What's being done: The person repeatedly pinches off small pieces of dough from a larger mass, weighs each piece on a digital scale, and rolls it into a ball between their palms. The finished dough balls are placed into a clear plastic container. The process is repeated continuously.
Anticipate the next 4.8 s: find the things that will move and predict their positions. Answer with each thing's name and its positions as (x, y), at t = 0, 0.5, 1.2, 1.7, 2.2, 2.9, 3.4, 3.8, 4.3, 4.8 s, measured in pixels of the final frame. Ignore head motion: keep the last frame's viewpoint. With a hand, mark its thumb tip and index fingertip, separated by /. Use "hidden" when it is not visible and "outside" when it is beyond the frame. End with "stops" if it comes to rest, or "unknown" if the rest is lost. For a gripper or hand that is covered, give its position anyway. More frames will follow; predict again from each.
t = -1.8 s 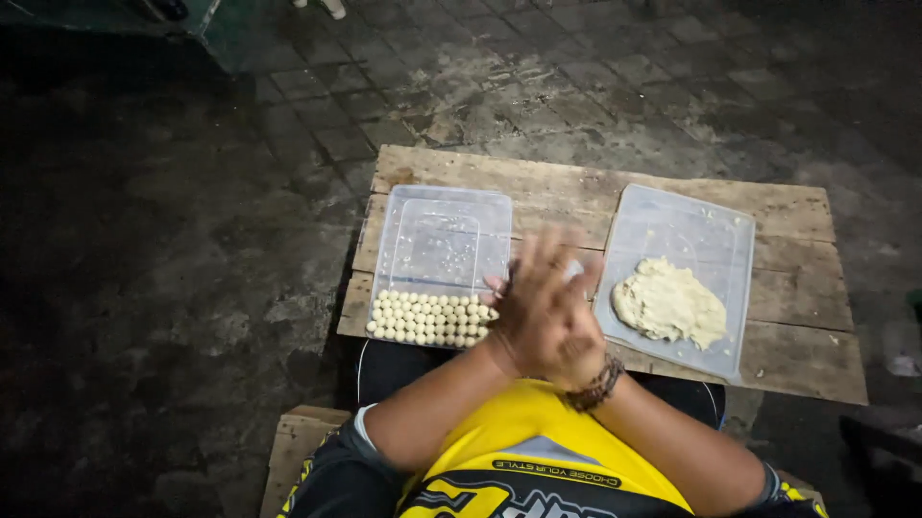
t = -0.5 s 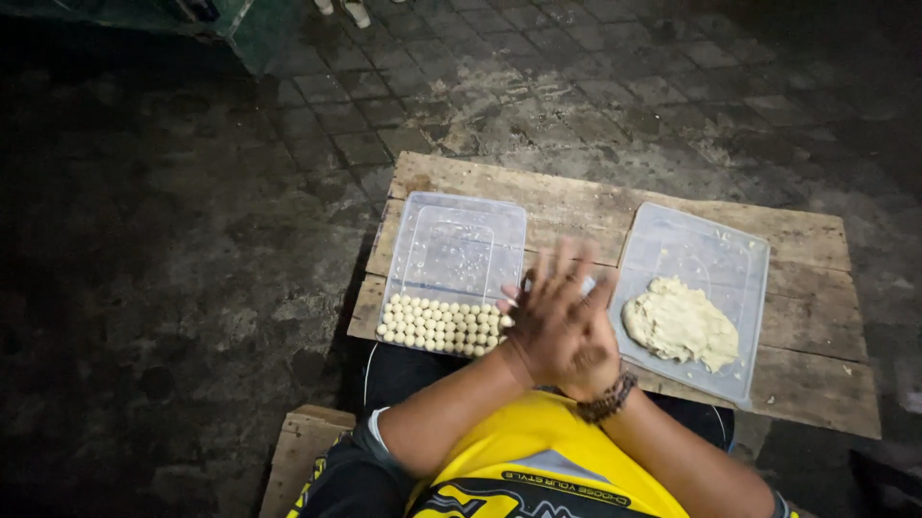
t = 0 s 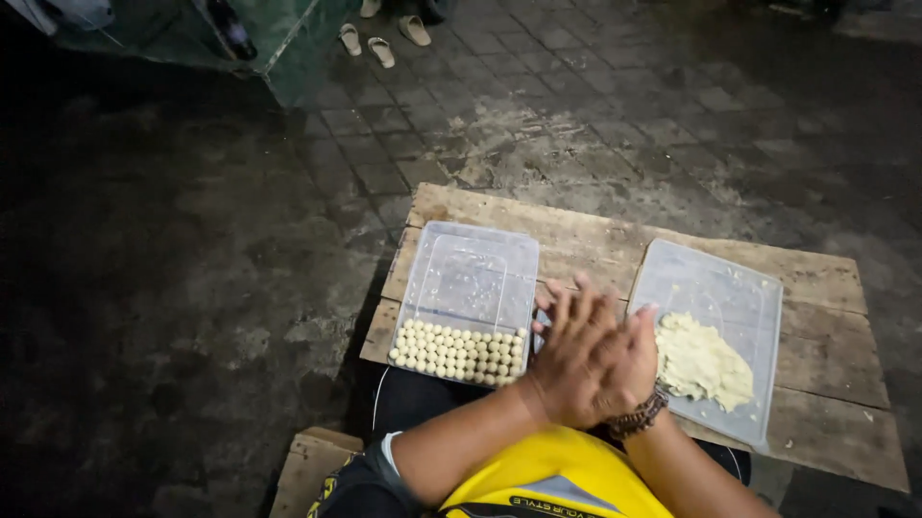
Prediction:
small pale dough ball: hidden hidden hidden (572, 337) (511, 330) stops
small pale dough ball: hidden hidden hidden hidden hidden hidden hidden hidden (699, 392) (723, 402)
left hand: (630, 399)/(630, 317) (614, 378)/(614, 301) (600, 352)/(596, 294) (580, 349)/(578, 332) (512, 336)/(511, 324) (521, 356)/(523, 344) (525, 386)/(530, 376) (519, 385)/(524, 375) (517, 387)/(520, 380) (516, 388)/(519, 382)
right hand: (632, 316)/(567, 286) (627, 317)/(564, 283) (584, 341)/(565, 312) (591, 319)/(564, 304) (655, 351)/(636, 345) (716, 400)/(723, 397) (702, 386)/(714, 392) (720, 403)/(729, 389) (702, 388)/(707, 388) (731, 396)/(745, 400)

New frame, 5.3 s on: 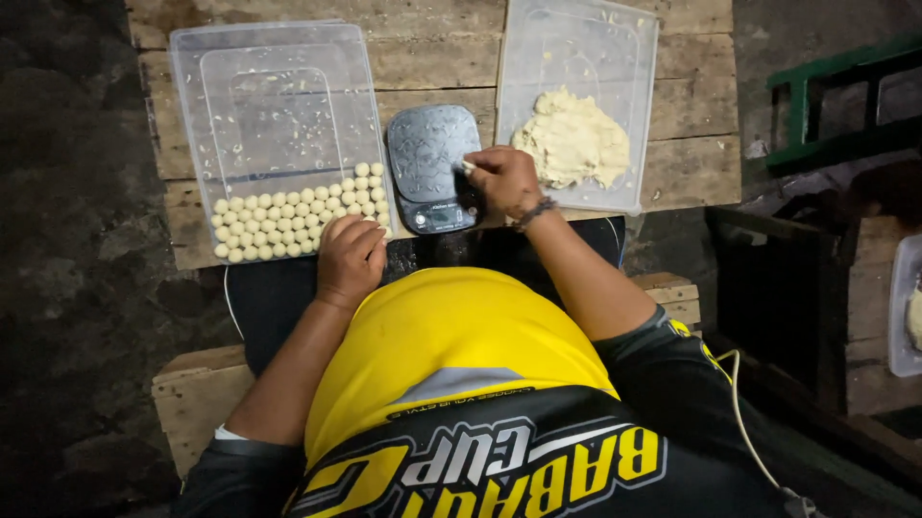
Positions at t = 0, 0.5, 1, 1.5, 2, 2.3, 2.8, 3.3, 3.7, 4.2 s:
small pale dough ball: (468, 167) (448, 177) (448, 177) (448, 177) (448, 177) (448, 177) (432, 174) (433, 148) hidden hidden
left hand: (384, 238)/(385, 231) (383, 238)/(385, 230) (383, 237)/(385, 230) (383, 236)/(384, 230) (385, 237)/(386, 230) (385, 236)/(386, 230) (378, 202)/(376, 190) (387, 134)/(400, 99) (529, 274)/(519, 150) (492, 243)/(473, 124)
right hand: (469, 174)/(466, 156) (480, 165)/(472, 151) (499, 168)/(504, 167) (502, 168)/(504, 160) (560, 164)/(562, 158) (514, 166)/(514, 152) (434, 181)/(432, 168) (436, 147)/(413, 132) (531, 114)/(431, 76) (510, 155)/(418, 119)

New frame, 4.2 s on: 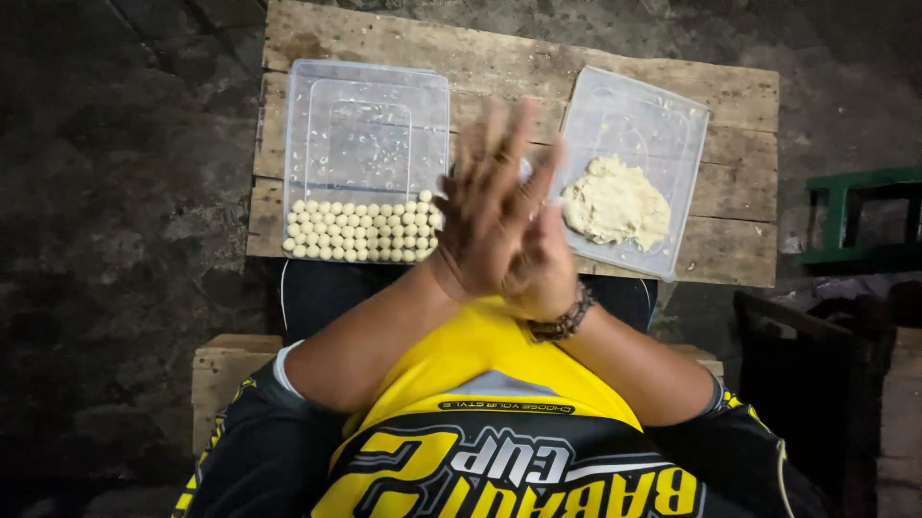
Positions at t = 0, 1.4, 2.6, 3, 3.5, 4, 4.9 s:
small pale dough ball: hidden hidden hidden hidden (500, 197) (409, 172) (413, 192)
left hand: (561, 258)/(567, 157) (578, 283)/(603, 185) (579, 279)/(593, 175) (540, 238)/(546, 137) (505, 213)/(504, 188) (413, 180)/(410, 169) (430, 219)/(431, 208)
right hand: (583, 192)/(509, 151) (602, 167)/(510, 129) (593, 158)/(500, 126) (532, 188)/(486, 146) (518, 172)/(485, 150) (550, 164)/(512, 159) (611, 237)/(616, 229)

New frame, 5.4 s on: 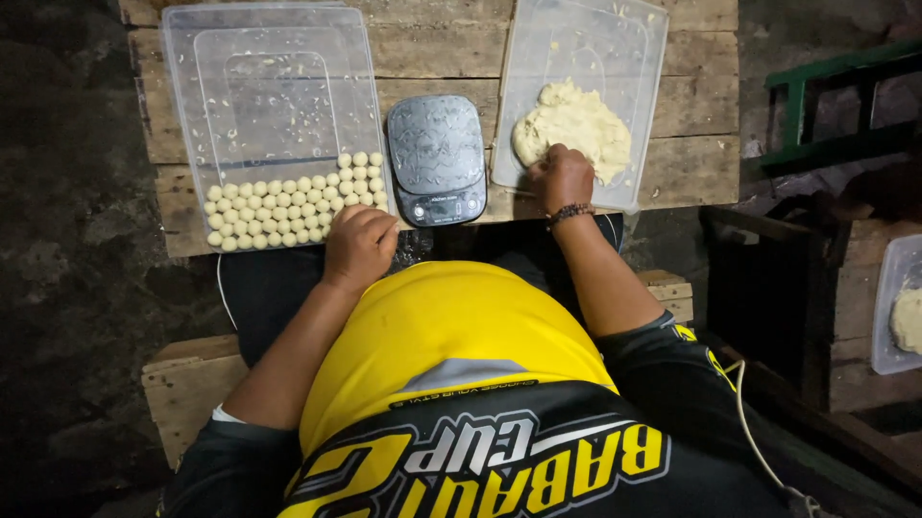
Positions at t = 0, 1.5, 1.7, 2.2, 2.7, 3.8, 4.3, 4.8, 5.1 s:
small pale dough ball: hidden (483, 156) (446, 158) (444, 159) (444, 159) hidden (447, 211) hidden hidden
left hand: (396, 227)/(396, 220) (390, 226)/(391, 221) (385, 227)/(385, 223) (386, 226)/(385, 224) (385, 226)/(385, 224) (379, 118)/(402, 104) (493, 235)/(491, 116) (543, 299)/(559, 159) (534, 289)/(548, 147)
right hand: (537, 166)/(549, 164) (487, 160)/(482, 145) (454, 166)/(451, 151) (492, 149)/(493, 136) (486, 158)/(488, 154) (385, 188)/(379, 172) (481, 143)/(444, 107) (524, 236)/(502, 106) (549, 143)/(476, 115)

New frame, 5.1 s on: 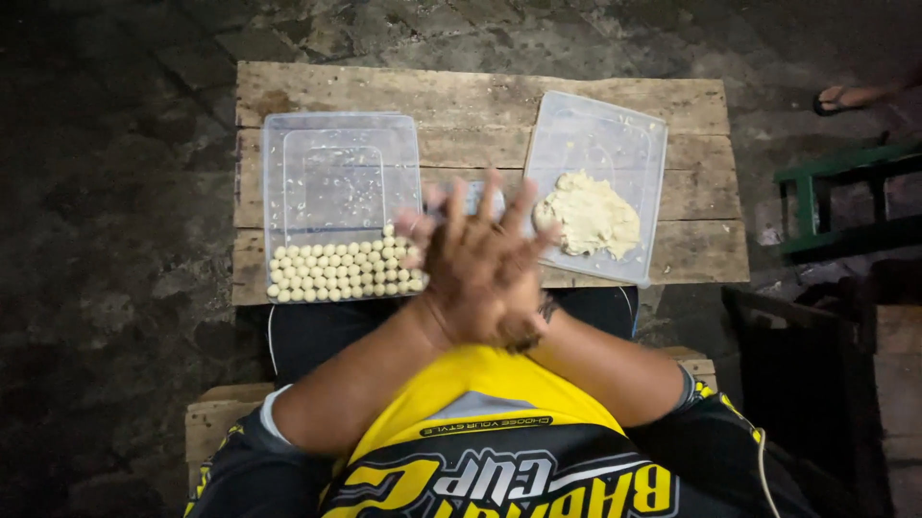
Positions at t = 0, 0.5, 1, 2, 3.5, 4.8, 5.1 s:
left hand: (542, 324)/(550, 212) (541, 314)/(538, 209) (523, 291)/(511, 185) (539, 304)/(546, 215) (488, 234)/(456, 147) (377, 234)/(377, 225) (381, 238)/(381, 233)
right hand: (555, 214)/(498, 193) (557, 202)/(493, 194) (541, 210)/(458, 186) (547, 197)/(458, 165) (469, 211)/(420, 195) (546, 223)/(532, 220) (574, 229)/(572, 227)

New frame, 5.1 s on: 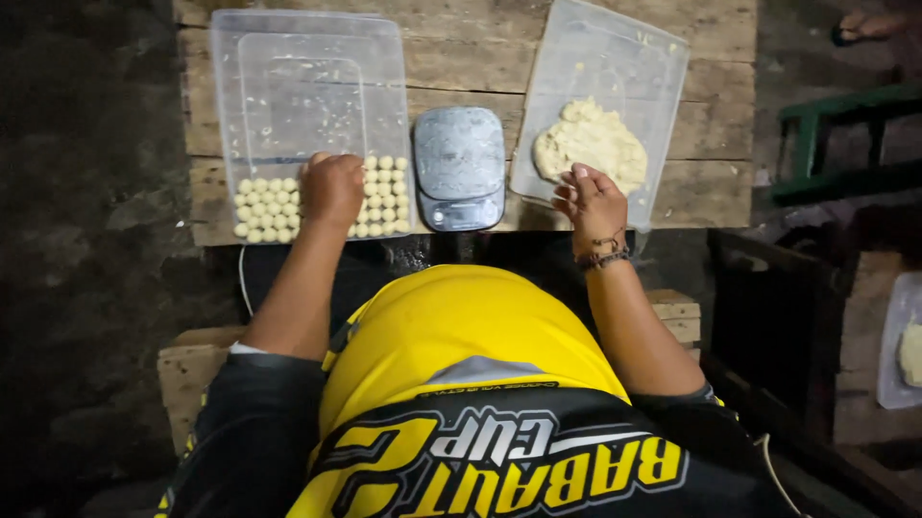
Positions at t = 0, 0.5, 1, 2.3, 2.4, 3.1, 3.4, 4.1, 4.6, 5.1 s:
left hand: (363, 172)/(363, 166) (404, 201)/(404, 188) (411, 219)/(412, 209) (405, 224)/(408, 219) stops
right hand: (580, 170)/(576, 167) (561, 173)/(568, 158) (560, 158)/(566, 154) (478, 172)/(475, 154) (472, 175)/(464, 157) (503, 164)/(504, 149) (495, 170)/(497, 156) (506, 162)/(508, 148) (560, 162)/(564, 160) (534, 155)/(531, 147)

